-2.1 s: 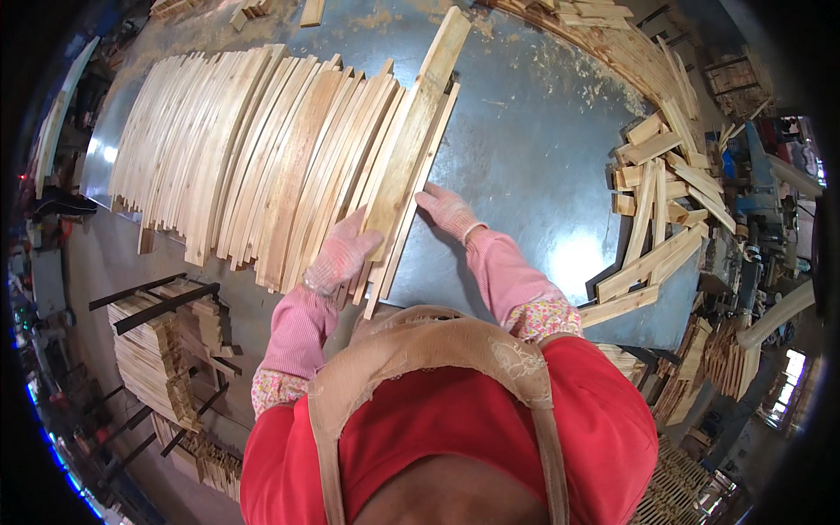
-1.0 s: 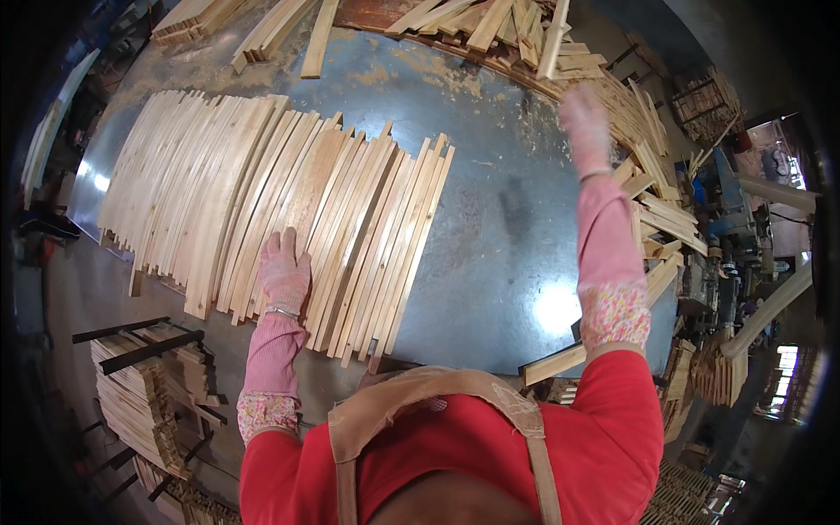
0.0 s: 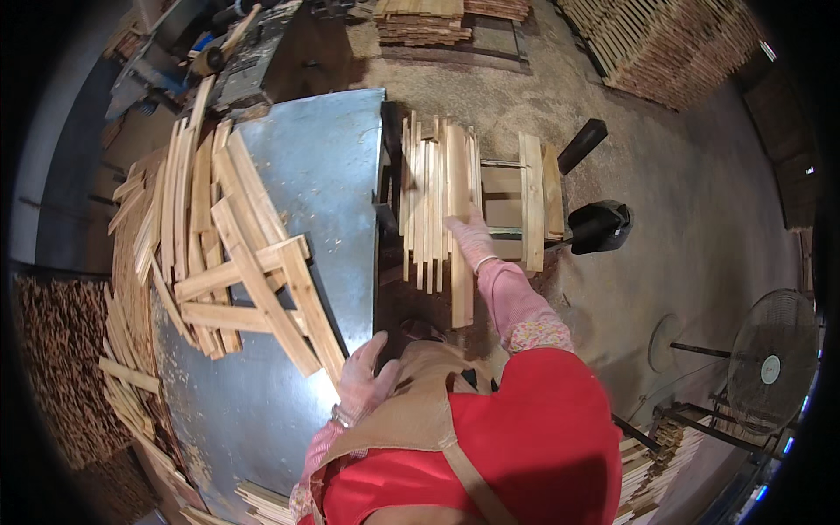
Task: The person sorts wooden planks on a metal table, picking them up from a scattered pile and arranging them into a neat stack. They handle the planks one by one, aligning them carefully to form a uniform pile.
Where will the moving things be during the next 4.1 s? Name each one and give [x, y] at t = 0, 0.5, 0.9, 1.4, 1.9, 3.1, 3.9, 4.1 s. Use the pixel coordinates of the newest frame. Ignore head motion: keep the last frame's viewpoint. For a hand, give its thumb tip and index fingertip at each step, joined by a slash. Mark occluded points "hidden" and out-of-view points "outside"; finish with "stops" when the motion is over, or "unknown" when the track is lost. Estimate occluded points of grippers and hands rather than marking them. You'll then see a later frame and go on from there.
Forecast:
light wooden plank: [265, 285] [265, 285] [265, 285] [271, 296] [264, 470] [297, 516] hidden hidden
knotty wooden plank: [312, 315] [312, 315] [312, 315] [312, 315] [341, 349] [300, 510] hidden hidden
light wooden slat: [236, 318] [236, 318] [236, 318] [236, 318] [236, 318] [250, 319] [247, 371] [242, 369]
light wooden slat: [236, 269] [236, 269] [236, 269] [236, 269] [236, 269] [236, 269] [257, 362] [252, 361]
left hand: [393, 366]/[381, 336] [384, 348]/[405, 301] [314, 510]/[372, 492] [295, 496]/[287, 458] [309, 471]/[312, 474] [304, 454]/[294, 453] [270, 390]/[291, 364] [267, 394]/[291, 371]
right hand: [445, 222]/[466, 201] [479, 218]/[484, 218] [390, 208]/[385, 190] [266, 282]/[275, 255] [356, 341]/[316, 347] [317, 337]/[314, 308] [254, 266]/[252, 237] [267, 244]/[268, 221]

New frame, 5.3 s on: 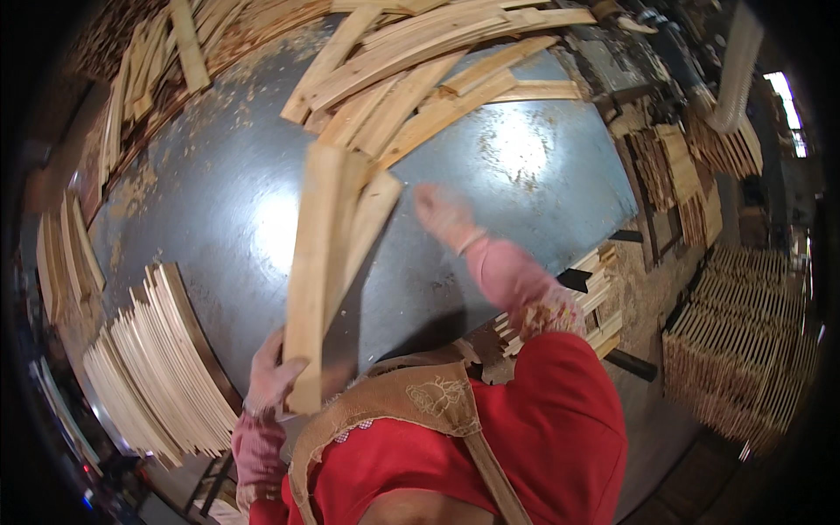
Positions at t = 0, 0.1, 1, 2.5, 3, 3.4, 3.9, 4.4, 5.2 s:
light wooden slat: [352, 249] [281, 270] [202, 338] hidden hidden hidden hidden hidden hidden
light wooden slat: [337, 249] [265, 284] [198, 339] hidden hidden hidden hidden hidden hidden
wide pale plank: [312, 276] [250, 292] [215, 325] hidden hidden hidden hidden hidden hidden
bunch of long planks: [413, 50] [413, 50] [413, 50] [471, 67] [448, 73] [321, 204] [333, 193] [244, 272] [202, 349]
pale knotty plank: hidden hidden hidden hidden hidden hidden [348, 308] [348, 308] [291, 278]
left hand: [304, 357]/[300, 328] [276, 387]/[262, 364] [248, 395]/[223, 396] [235, 380]/[219, 379] [324, 121]/[324, 117] [277, 233]/[297, 232] [253, 160]/[264, 159] [282, 292]/[274, 263] [276, 387]/[250, 372]
right hand: [419, 203]/[418, 191] [433, 162]/[428, 140] [231, 352]/[228, 310] [505, 85]/[515, 75] [466, 46]/[477, 50] [334, 232]/[328, 176] [384, 229]/[394, 182] [255, 221]/[266, 203] [330, 303]/[312, 268]

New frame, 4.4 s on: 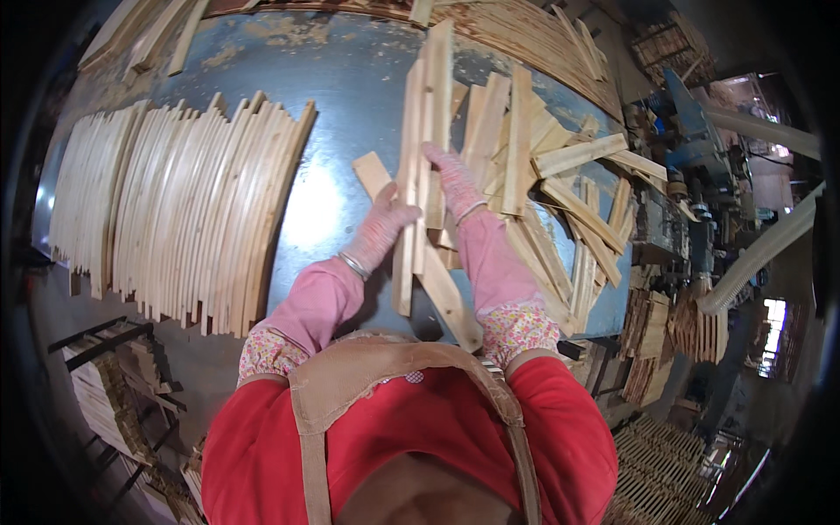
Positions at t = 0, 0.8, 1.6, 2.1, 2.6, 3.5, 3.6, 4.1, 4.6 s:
bunch of long planks: [423, 171] [272, 203] [272, 203] [272, 203] hidden hidden hidden hidden hidden
pale knotty plank: [423, 259] [393, 211] [302, 201] [298, 201] hidden hidden hidden hidden hidden
reddish-brown plank: [588, 108] [588, 108] [387, 176] [312, 197] [304, 219] hidden hidden hidden hidden
tan wooden slat: hidden hidden [464, 190] [464, 190] [389, 197] [316, 197] [317, 199] hidden hidden
wide tan plank: hidden hidden hidden hidden [440, 194] [440, 194] [391, 183] [329, 208] [325, 216]
long reddish plank: hidden hidden hidden hidden hidden hidden hidden [420, 248] [395, 249]
left hand: [417, 211]/[404, 188] [299, 295]/[283, 262] [293, 263]/[283, 235] [287, 254]/[276, 238] [377, 233]/[385, 233] [310, 280]/[293, 249] [315, 281]/[303, 247] [311, 280]/[298, 247] [374, 278]/[372, 261]
right hand: [426, 148]/[426, 143] [405, 254]/[416, 216] [391, 197]/[397, 174] [320, 263]/[325, 233] [405, 255]/[412, 244] [385, 245]/[396, 218] [415, 242]/[430, 209] [431, 248]/[418, 246] [410, 252]/[407, 240]

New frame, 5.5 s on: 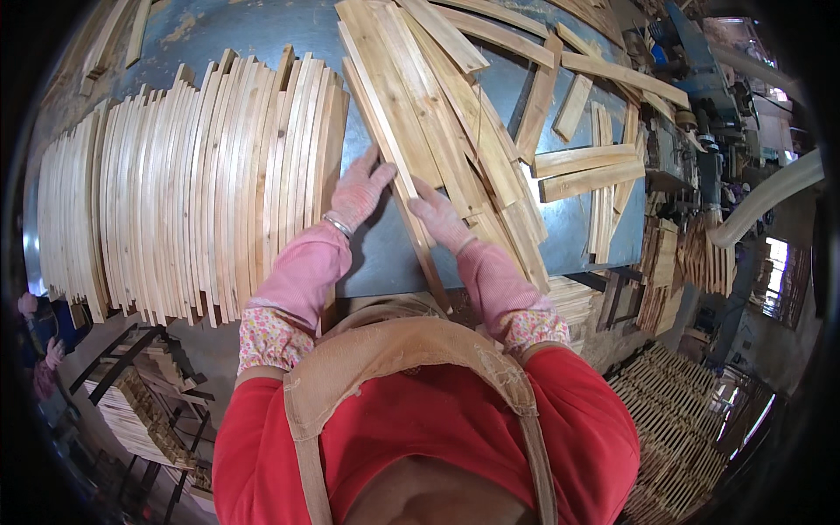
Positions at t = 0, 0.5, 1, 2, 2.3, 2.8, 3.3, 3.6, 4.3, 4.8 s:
long reddish plank: [396, 181] [330, 180] [331, 166] [331, 166] hidden hidden hidden hidden hidden hidden
yellowish wide plank: hidden hidden [461, 105] [468, 106] [442, 162] [218, 184] [219, 197] [218, 196] [279, 469] [238, 465]
knotty tan plank: hidden hidden hidden [464, 208] [464, 208] [464, 208] [355, 141] [374, 137] hidden hidden
short wooden plank: hidden hidden hidden [506, 281] [506, 281] [460, 237] [378, 149] [424, 159] hidden hidden
left hand: [389, 168]/[369, 148] [370, 189]/[361, 164] [361, 186]/[353, 152] [358, 180]/[343, 140] [357, 181]/[366, 130] [208, 239]/[199, 231] [202, 236]/[199, 227] [204, 239]/[202, 229] [279, 466]/[285, 457] [240, 474]/[248, 468]
right hand: [406, 203]/[406, 180] [380, 162]/[393, 143] [400, 212]/[414, 176] [522, 184]/[536, 148] [513, 204]/[529, 161] [471, 265]/[484, 230] [370, 143]/[379, 129] [448, 207]/[469, 182] [332, 143]/[354, 129] [336, 136]/[355, 137]

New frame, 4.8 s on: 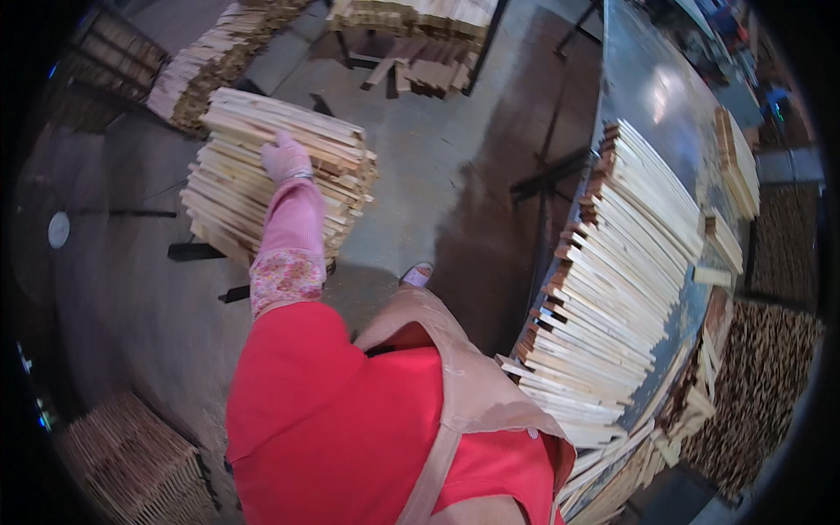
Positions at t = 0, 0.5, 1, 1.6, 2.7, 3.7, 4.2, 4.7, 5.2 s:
large bundle of planks: hidden [598, 278] [598, 278] [615, 272] [605, 296] [719, 317] [660, 282] [615, 266] [621, 263]
left hand: [274, 139]/[274, 150] [450, 191]/[443, 160] [538, 232]/[508, 210] [602, 174]/[589, 151] [626, 223]/[616, 219] [738, 268]/[739, 258] [664, 216]/[686, 217] [616, 197]/[629, 201] [574, 248]/[590, 254]
right hand: [561, 422]/[549, 421] [556, 431]/[541, 435] [556, 427]/[543, 432] [581, 397]/[575, 398] [665, 340]/[669, 346] [714, 369]/[717, 385] [645, 331]/[661, 348] [570, 316]/[587, 322] [661, 310]/[669, 316]

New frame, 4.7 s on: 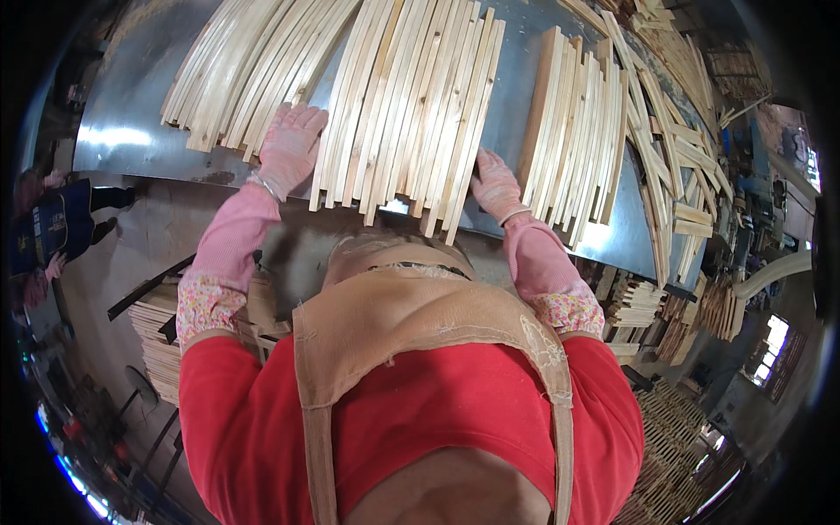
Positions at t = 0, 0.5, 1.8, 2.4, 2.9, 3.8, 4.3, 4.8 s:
large bundle of planks: [407, 112] [402, 107] [369, 82] stops
bundle of planks: [577, 131] [577, 131] [577, 131] [564, 131] [613, 112] [545, 172] [519, 162] [506, 136]
tan wooden plank: hidden hidden [592, 170] [626, 178] stops
left hand: [321, 144]/[321, 117] [397, 202]/[400, 173] [647, 189]/[644, 166] [511, 87]/[480, 72] [562, 73]/[540, 54] [448, 173]/[450, 135] [423, 206]/[430, 174] [401, 207]/[402, 174]
right hand: [471, 171]/[477, 143] [462, 30]/[469, 12] [595, 248]/[576, 250] [585, 142]/[594, 139] [631, 121]/[631, 105] [577, 203]/[599, 170] [558, 184]/[553, 175] [569, 188]/[585, 173]

